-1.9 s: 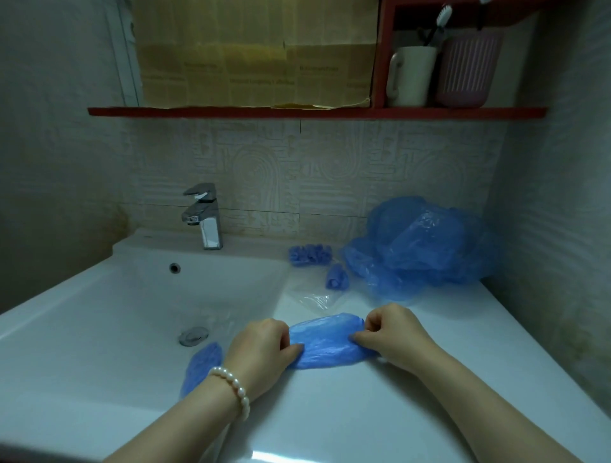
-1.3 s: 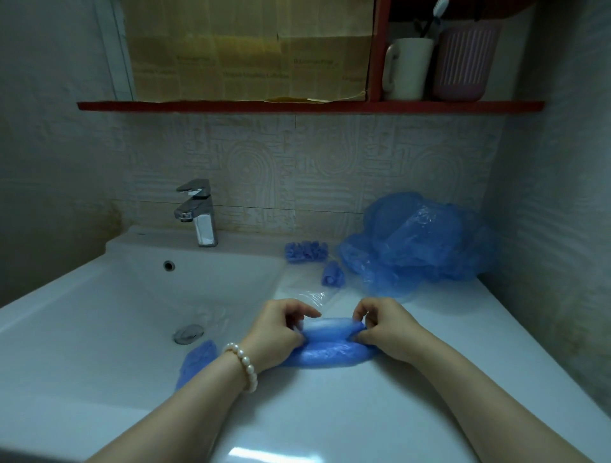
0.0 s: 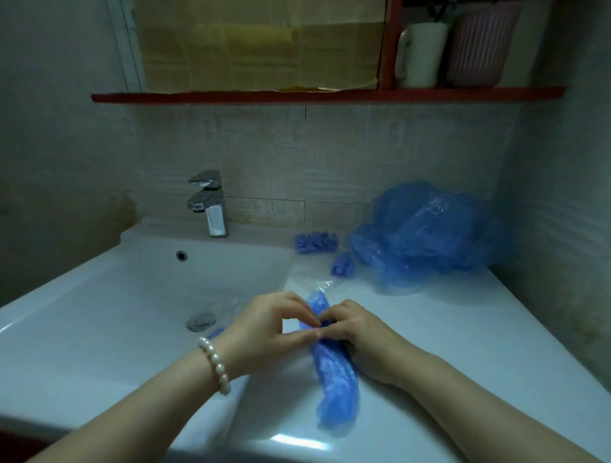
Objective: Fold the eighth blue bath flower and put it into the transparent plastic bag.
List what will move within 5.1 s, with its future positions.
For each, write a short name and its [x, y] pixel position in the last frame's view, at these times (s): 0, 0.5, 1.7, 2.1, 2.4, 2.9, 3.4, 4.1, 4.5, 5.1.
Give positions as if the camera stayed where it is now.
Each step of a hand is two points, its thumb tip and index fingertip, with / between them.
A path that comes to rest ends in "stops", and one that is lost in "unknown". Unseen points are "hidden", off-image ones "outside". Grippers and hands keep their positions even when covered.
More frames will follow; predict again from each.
blue plastic shower cap: [331, 361] [306, 314] [308, 305] [311, 306] [311, 305] [312, 304] [313, 305] [315, 303] stops
left hand: [327, 336]/[324, 327] [321, 325]/[307, 302] [304, 338]/[301, 329] [308, 340]/[307, 334] [307, 344]/[309, 335] [314, 342]/[314, 341] [319, 337]/[315, 337] [308, 328]/[305, 331] [312, 336]/[309, 333] [316, 324]/[313, 329]
right hand: [325, 344]/[306, 337] [330, 334]/[314, 330] [305, 341]/[314, 340] [313, 324]/[315, 332] [311, 339]/[315, 335] [312, 340]/[319, 334] [315, 315]/[323, 316] [309, 327]/[317, 322] [312, 314]/[322, 318] [311, 325]/[324, 318]

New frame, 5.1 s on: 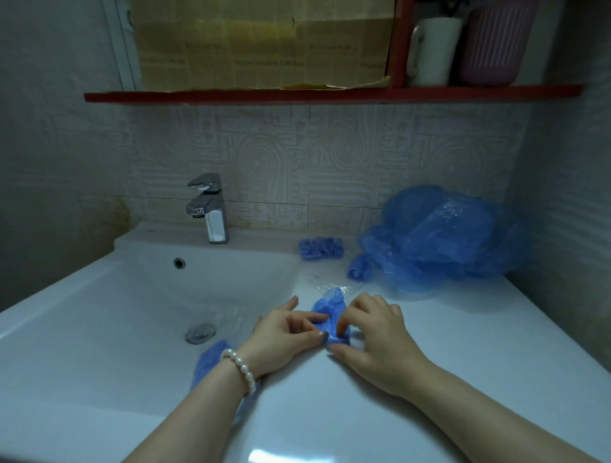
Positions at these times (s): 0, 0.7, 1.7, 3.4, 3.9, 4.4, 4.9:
blue plastic shower cap: [331, 316] [330, 318] [334, 331] [325, 336] [315, 310] [363, 265] [373, 272]
left hand: [327, 338]/[324, 344] [325, 340]/[322, 339] [329, 342]/[332, 337] [333, 342]/[325, 332] [323, 312]/[327, 319] [353, 261]/[340, 290] [325, 280]/[328, 276]
right hand: [324, 340]/[336, 332] [327, 343]/[337, 341] [330, 354]/[340, 346] [325, 328]/[336, 336] [312, 307]/[298, 304] [365, 255]/[363, 266] [378, 256]/[383, 278]

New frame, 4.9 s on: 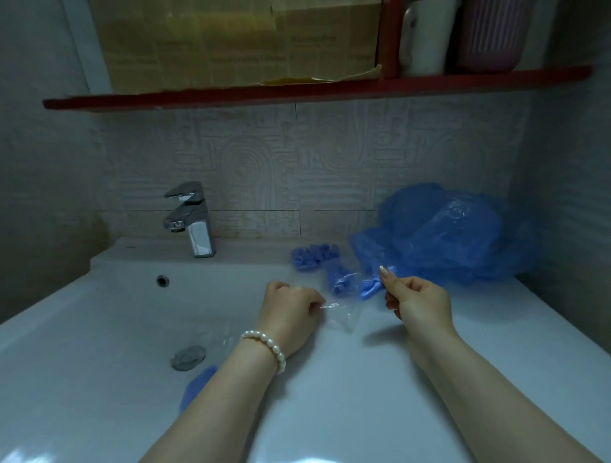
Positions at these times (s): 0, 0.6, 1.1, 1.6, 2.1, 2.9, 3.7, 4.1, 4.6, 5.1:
blue plastic shower cap: [375, 284] [343, 305] [362, 295] [365, 297] [352, 309] [343, 318] [321, 310] [330, 300] [340, 313] [339, 310]
small transparent plastic bag: [341, 297] [347, 295] [353, 294] [335, 304] [337, 307] [339, 312] [333, 307] [340, 296] [351, 311] [347, 306]
left hand: [321, 294]/[325, 289] [332, 293]/[336, 294] [351, 295]/[343, 304] [300, 295]/[308, 280] [330, 316]/[322, 294] [346, 304]/[338, 295] [331, 311]/[322, 288] [326, 303]/[331, 292] [340, 305]/[341, 301] [336, 302]/[342, 296]
right hand: [380, 266]/[386, 290] [346, 291]/[358, 298] [366, 288]/[362, 300] [364, 286]/[358, 294] [358, 300]/[357, 304] [341, 296]/[352, 306] [350, 318]/[334, 305] [364, 308]/[367, 312] [349, 312]/[348, 311] [346, 291]/[353, 305]

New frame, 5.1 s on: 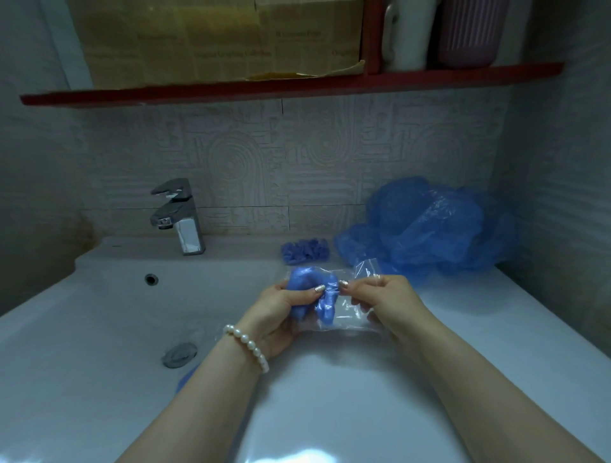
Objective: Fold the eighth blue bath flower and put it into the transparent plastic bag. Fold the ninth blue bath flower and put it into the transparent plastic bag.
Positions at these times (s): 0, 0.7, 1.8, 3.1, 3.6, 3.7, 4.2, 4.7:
blue plastic shower cap: [327, 302] [303, 261] [318, 284] stops
small transparent plastic bag: [335, 297] [311, 271] [320, 288] hidden hidden [321, 280] stops
blue plastic shower cap: [376, 253] [376, 253] [376, 253] [348, 306] [344, 331] [352, 325] [344, 394] [328, 336]
left hand: [325, 294]/[330, 287] [306, 281]/[301, 269] [315, 310]/[336, 295] [342, 270]/[310, 251] [311, 282]/[311, 293] [285, 292]/[289, 299] [272, 341]/[261, 331] [259, 317]/[260, 307]
right hand: [334, 282]/[340, 296] [334, 283]/[328, 293] [364, 280]/[364, 276] [371, 273]/[357, 230] [363, 305]/[375, 225] [390, 283]/[397, 229] [380, 345]/[375, 342] [384, 304]/[393, 261]

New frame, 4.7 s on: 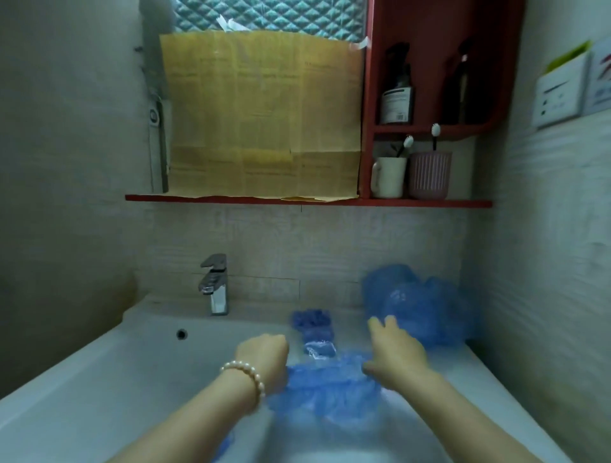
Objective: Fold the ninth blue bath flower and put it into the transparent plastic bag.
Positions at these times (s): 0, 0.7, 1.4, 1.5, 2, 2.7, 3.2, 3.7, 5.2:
blue plastic shower cap: [327, 388] [325, 359] [344, 327] [342, 382] [333, 419] [342, 439] [347, 438] [350, 442] [343, 396]
left hand: [279, 368]/[279, 361] [315, 345]/[321, 346] [299, 359]/[294, 364] [290, 408]/[284, 403] [389, 395]/[365, 409] outside/[360, 384] outside/[372, 384] outside/[316, 385] [313, 387]/[316, 407]
right hand: [367, 366]/[375, 334] [360, 338]/[368, 335] [403, 345]/[410, 355] [401, 387]/[414, 396] [383, 384]/[386, 388] [388, 378]/[391, 377] [345, 396]/[347, 368] [360, 443]/[350, 375] [369, 387]/[374, 407]

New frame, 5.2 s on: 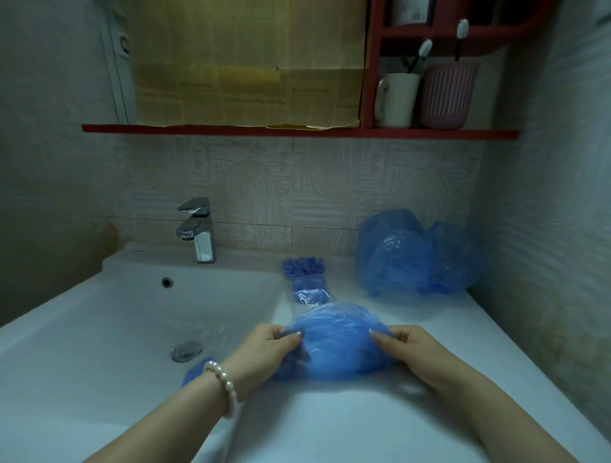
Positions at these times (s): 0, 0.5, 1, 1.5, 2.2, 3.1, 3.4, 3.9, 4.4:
blue plastic shower cap: [333, 344] [315, 362] [312, 370] [331, 347] [330, 355] [338, 364] [340, 364] [345, 369] [329, 373]
left hand: [300, 335]/[303, 355] [279, 338]/[272, 350] [332, 347]/[315, 340] [315, 350]/[314, 355] [306, 354]/[280, 369] [306, 352]/[330, 347] [314, 369]/[334, 373] [343, 400]/[347, 404] [334, 365]/[333, 352]
right hand: [362, 335]/[367, 356] [373, 331]/[365, 326] [360, 350]/[366, 340] [356, 355]/[344, 347] [350, 355]/[366, 360] [362, 358]/[345, 343] [358, 354]/[353, 354] [354, 361]/[352, 358] [332, 329]/[327, 331]

